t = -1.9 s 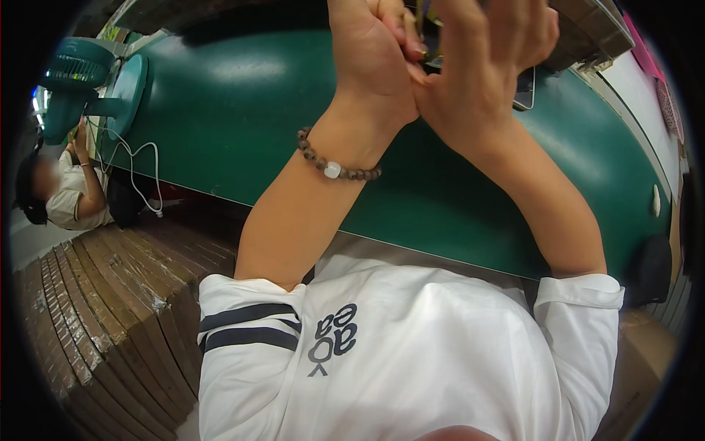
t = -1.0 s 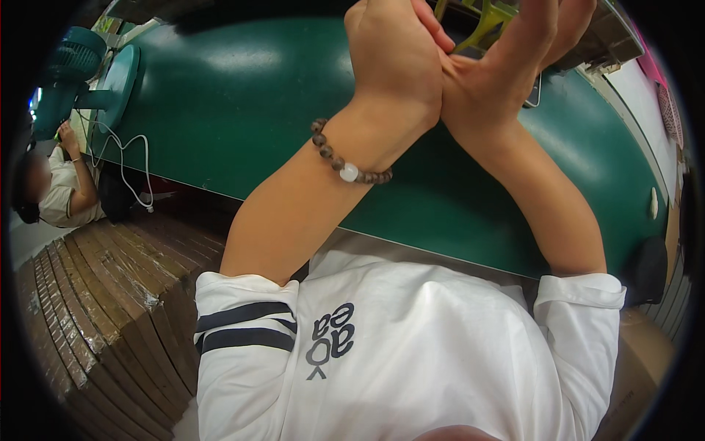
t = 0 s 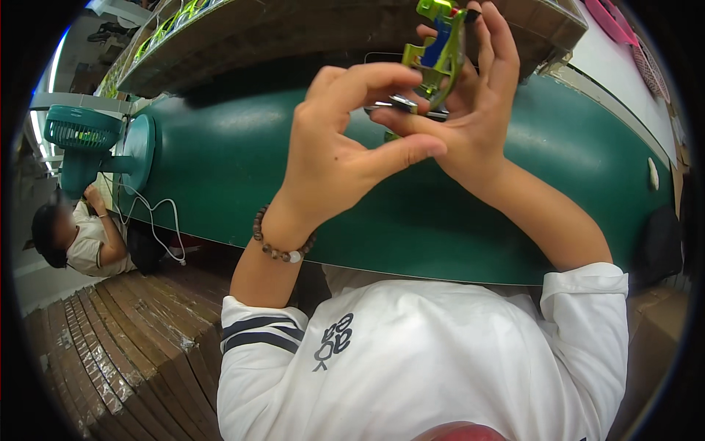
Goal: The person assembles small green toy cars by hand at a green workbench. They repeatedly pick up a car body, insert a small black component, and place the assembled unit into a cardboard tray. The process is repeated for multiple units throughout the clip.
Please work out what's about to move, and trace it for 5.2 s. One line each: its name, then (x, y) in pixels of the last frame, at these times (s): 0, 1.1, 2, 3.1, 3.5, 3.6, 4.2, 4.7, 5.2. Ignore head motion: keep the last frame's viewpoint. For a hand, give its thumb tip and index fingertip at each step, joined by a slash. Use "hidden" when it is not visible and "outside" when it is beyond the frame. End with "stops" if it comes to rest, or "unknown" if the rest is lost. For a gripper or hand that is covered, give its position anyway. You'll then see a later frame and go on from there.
green toy car body: (434, 57) (422, 89) (422, 94) (429, 99) (427, 96) (430, 98) (446, 128) (450, 127) (467, 181)
small black door panel: (471, 15) (472, 67) hidden (471, 142) (465, 143) (453, 141) hidden hidden hidden
left hand: (419, 143)/(412, 74) (429, 196)/(412, 141) (408, 137)/(395, 70) (411, 120)/(387, 68) (401, 133)/(383, 63) (411, 142)/(393, 67) (391, 107)/(415, 93) (408, 164)/(415, 146) (451, 211)/(431, 119)
right hand: (374, 108)/(490, 2) (382, 170)/(476, 23) (454, 147)/(539, 67) (436, 149)/(444, 126) (433, 161)/(435, 128) (437, 166)/(443, 127) (480, 124)/(475, 50) (481, 152)/(479, 95) (475, 226)/(493, 246)

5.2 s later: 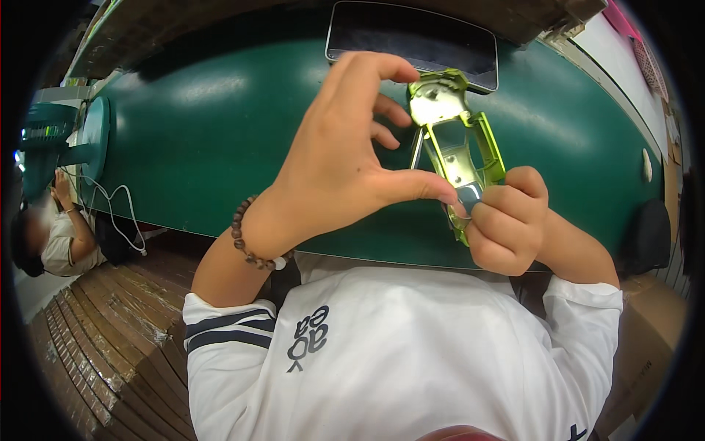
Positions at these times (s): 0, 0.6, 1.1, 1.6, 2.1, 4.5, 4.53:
green toy car body: (456, 152) (464, 151) (461, 178) (440, 253) (444, 259) (347, 57) (343, 51)
left hand: (436, 188)/(414, 75) (427, 142)/(435, 96) (438, 147)/(447, 124) (448, 196)/(458, 169) (462, 198)/(458, 177) (240, 73)/(346, 34) (236, 67)/(348, 26)
right hand: (462, 205)/(484, 230) (461, 214)/(481, 233) (455, 283)/(483, 235) (438, 200)/(433, 113) (451, 202)/(445, 116) outside outside

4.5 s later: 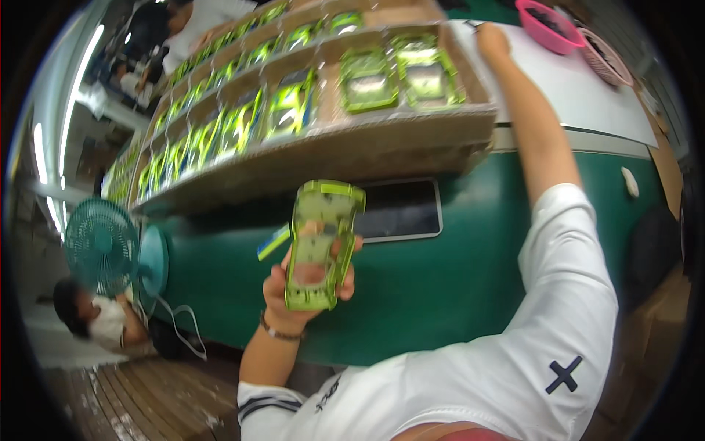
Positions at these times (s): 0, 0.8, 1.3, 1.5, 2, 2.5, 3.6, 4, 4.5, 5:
green toy car body: (323, 245) (286, 235) (281, 269) (311, 272) (318, 277) (315, 267) (347, 264) (342, 260) stops
small black door panel: hidden (489, 34) (469, 72) (452, 104) (340, 291) (347, 303) (517, 60) (500, 41) (500, 41) hidden
left hand: (265, 269)/(325, 219) (275, 285)/(297, 199) (308, 302)/(285, 214) (347, 291)/(311, 232) (349, 283)/(314, 233) (357, 312)/(316, 225) (346, 316)/(346, 225) (333, 310)/(338, 227) (336, 309)/(341, 226) (346, 314)/(336, 221)
right hand: (484, 28)/(486, 30) (489, 35)/(491, 27) (525, 45)/(519, 32) (577, 115)/(566, 86) (370, 267)/(368, 260) (375, 278)/(372, 271) (518, 59)/(522, 64) (451, 34)/(452, 28) (449, 42)/(451, 32) (488, 50)/(480, 36)

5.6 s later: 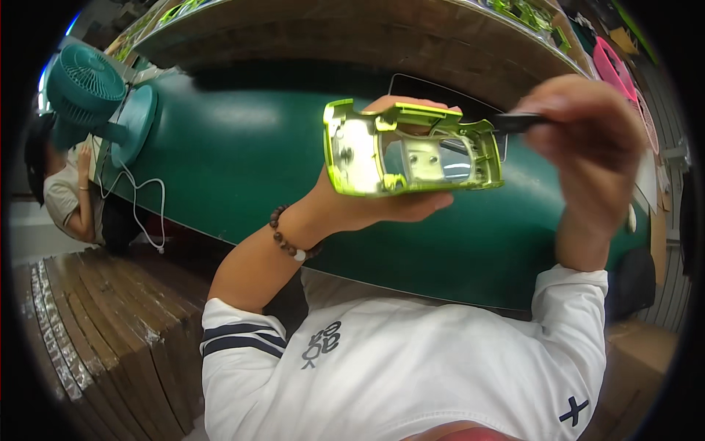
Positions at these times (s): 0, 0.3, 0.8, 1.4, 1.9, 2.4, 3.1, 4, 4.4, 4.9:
green toy car body: (412, 149) (408, 153) (403, 147) (413, 152) (422, 143) (439, 188) (439, 188) (448, 192) (443, 163) (448, 149)
small black door panel: (515, 122) (430, 128) (419, 119) (423, 120) (428, 119) (437, 169) (440, 165) hidden hidden hidden
left hand: (447, 210)/(446, 111) (456, 203)/(441, 111) (456, 198)/(435, 113) (462, 194)/(443, 118) (441, 198)/(435, 104) (422, 174)/(418, 162) (425, 164)/(423, 155) (417, 179)/(420, 162) (413, 157)/(434, 144) (425, 175)/(442, 162)
right hand: (550, 131)/(557, 105) (455, 143)/(456, 124) (445, 134)/(445, 118) (440, 126)/(446, 113) (440, 131)/(441, 117) (448, 177)/(454, 168) (452, 171)/(458, 162) (463, 181)/(457, 163) (473, 157)/(459, 135) (474, 146)/(458, 127)

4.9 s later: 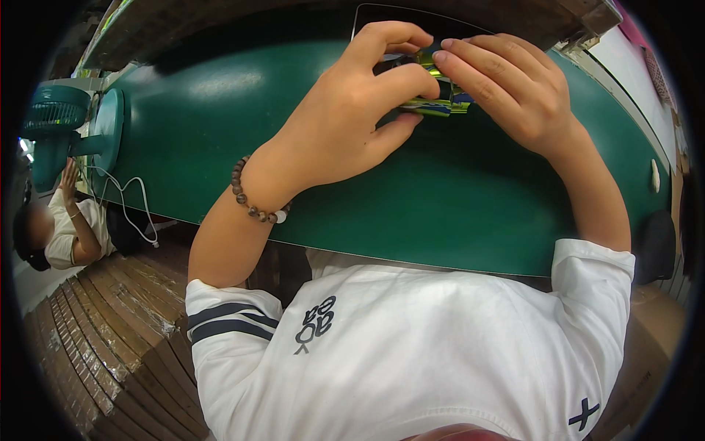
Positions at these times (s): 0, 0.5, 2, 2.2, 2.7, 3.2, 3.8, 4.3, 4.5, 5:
green toy car body: (434, 84) (447, 95) (460, 101) (461, 103) (460, 110) (468, 88) (472, 89) (455, 74) (464, 84) (463, 86)
left hand: (409, 119)/(427, 101) (418, 121)/(431, 42) (421, 140)/(421, 75) (426, 144)/(413, 80) (418, 151)/(413, 77) (421, 138)/(419, 63) (436, 143)/(422, 86) (442, 141)/(424, 95) (439, 137)/(418, 83) (434, 140)/(410, 84)
right hand: (469, 79)/(442, 55) (460, 155)/(471, 125) (468, 138)/(488, 127) (464, 138)/(493, 133) (463, 151)/(491, 145) (482, 149)/(485, 121) (487, 140)/(494, 124) (481, 130)/(488, 107) (480, 141)/(483, 119) (476, 140)/(478, 118)

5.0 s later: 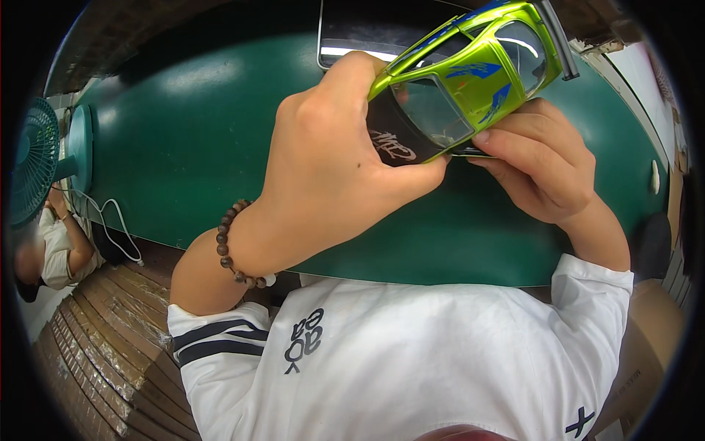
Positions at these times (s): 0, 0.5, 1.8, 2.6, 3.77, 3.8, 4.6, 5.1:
green toy car body: (463, 88) (475, 73) (455, 158) (446, 185) (462, 265) (458, 268) (461, 222) (444, 178)
left hand: (424, 152)/(395, 86) (429, 142)/(445, 119) (438, 216)/(436, 177) (445, 146)/(415, 134) (475, 191)/(514, 187) (472, 191)/(512, 188) (480, 122)/(510, 101) (453, 138)/(472, 101)
right hand: (474, 153)/(479, 133) (469, 150)/(477, 131) (467, 201)/(479, 182) (459, 142)/(451, 118) (458, 208)/(438, 102) (455, 208)/(436, 111) (564, 165)/(484, 5) (456, 214)/(473, 78)

